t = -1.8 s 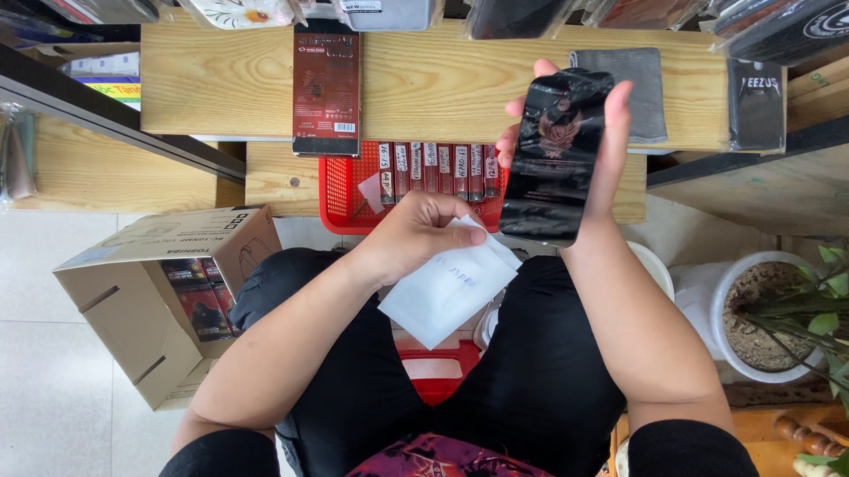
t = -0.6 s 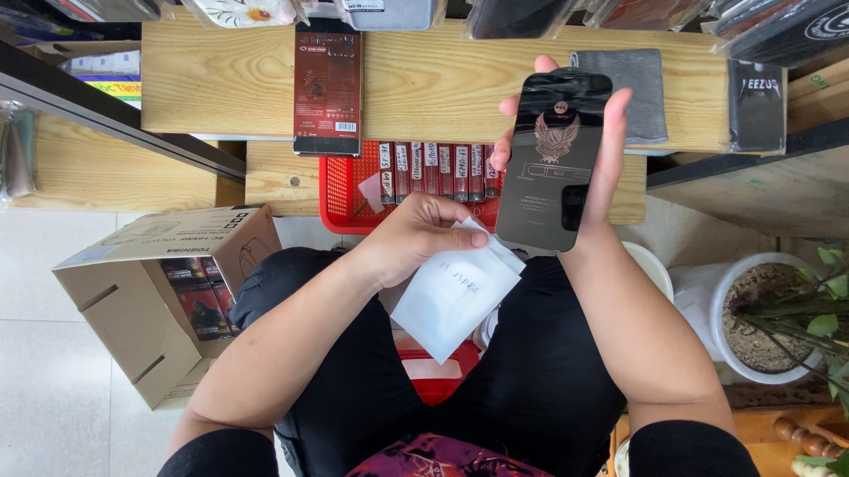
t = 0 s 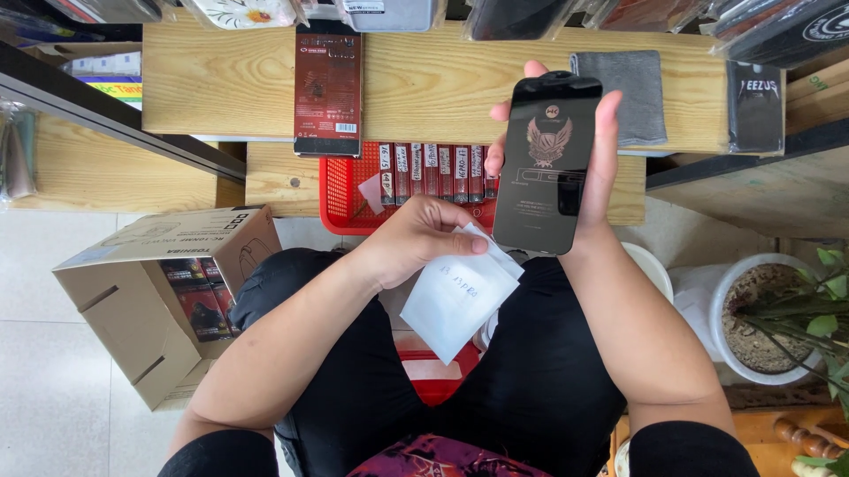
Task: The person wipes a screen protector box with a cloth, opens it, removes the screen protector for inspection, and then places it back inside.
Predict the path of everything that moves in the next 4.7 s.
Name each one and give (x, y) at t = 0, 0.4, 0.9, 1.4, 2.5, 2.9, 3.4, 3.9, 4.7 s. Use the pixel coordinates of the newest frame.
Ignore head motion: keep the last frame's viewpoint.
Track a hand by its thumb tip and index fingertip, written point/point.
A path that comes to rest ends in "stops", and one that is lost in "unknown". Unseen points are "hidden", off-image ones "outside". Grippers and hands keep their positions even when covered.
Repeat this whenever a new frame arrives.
black glass screen protector with eagle print: (548, 164) (551, 163) (539, 167) (520, 148) hidden hidden hidden hidden hidden
white paper sleeve with handwriting: (459, 293) (459, 291) (460, 294) (462, 269) (437, 224) (440, 221) (449, 209) (423, 186) (436, 199)
left hand: (485, 248)/(492, 245) (486, 248)/(492, 245) (486, 249)/(493, 247) (473, 212)/(480, 213) (433, 155)/(439, 157) (438, 157)/(444, 156) (462, 190)/(459, 175) (414, 144)/(415, 166) (414, 153)/(418, 174)
right hand: (617, 97)/(526, 71) (621, 94)/(529, 69) (606, 98)/(517, 75) (589, 103)/(532, 60) (444, 193)/(444, 155) (451, 191)/(450, 160) (465, 177)/(466, 157) (422, 221)/(420, 209) (431, 199)/(422, 212)

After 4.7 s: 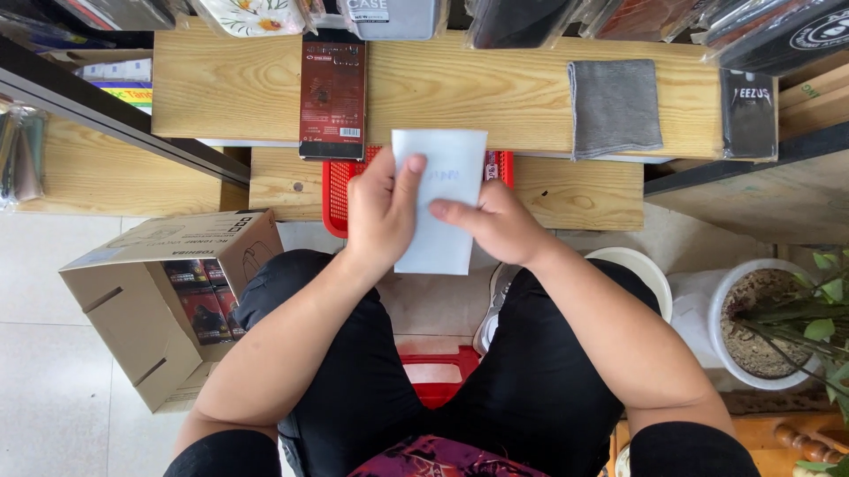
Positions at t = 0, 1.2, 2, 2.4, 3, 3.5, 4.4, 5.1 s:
white paper sleeve with handwriting: (435, 201) (419, 189) (449, 218) (445, 215) (427, 199) (472, 157) (494, 147) (570, 68)
dark red screen protector box: (333, 99) (333, 99) (333, 99) (333, 99) (333, 99) (340, 97) (457, 148) (442, 173)
left hand: (414, 156)/(418, 177) (389, 134)/(396, 154) (447, 163)/(446, 182) (440, 161)/(448, 184) (399, 136)/(414, 154) (377, 127)/(321, 60) (437, 198)/(436, 104) (416, 192)/(422, 130)
right hand: (430, 201)/(422, 214) (415, 207)/(414, 219) (464, 153)/(452, 176) (459, 155)/(454, 179) (447, 169)/(438, 176) (502, 128)/(492, 138) (533, 111)/(515, 115) (616, 93)/(599, 66)

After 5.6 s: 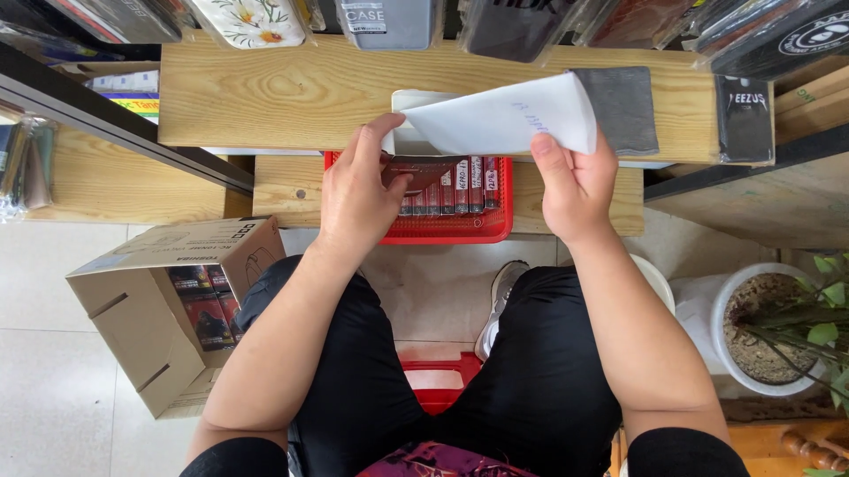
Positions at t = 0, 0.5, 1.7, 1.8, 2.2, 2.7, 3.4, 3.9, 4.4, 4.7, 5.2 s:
white paper sleeve with handwriting: (501, 118) (491, 135) (448, 160) (449, 149) hidden hidden hidden hidden hidden hidden hidden
dark red screen protector box: (424, 167) (425, 165) (442, 181) (440, 179) (451, 195) (459, 233) (467, 228) (464, 230) (463, 233) (445, 207) (430, 175)
left hand: (402, 182)/(398, 118) (398, 180)/(403, 115) (424, 193)/(422, 134) (428, 190)/(405, 116) (446, 202)/(426, 133) (451, 218)/(411, 158) (469, 218)/(458, 163) (463, 216)/(447, 166) (461, 216)/(442, 165) (448, 188)/(426, 135) (453, 214)/(427, 128)
right hand: (546, 132)/(541, 110) (547, 147)/(541, 119) (485, 159)/(483, 158) (488, 154)/(499, 122) (482, 158)/(485, 131) (498, 171)/(519, 124) (516, 145)/(513, 145) (491, 160)/(499, 152) (488, 161)/(493, 162) (486, 153)/(491, 152) (442, 196)/(449, 162)

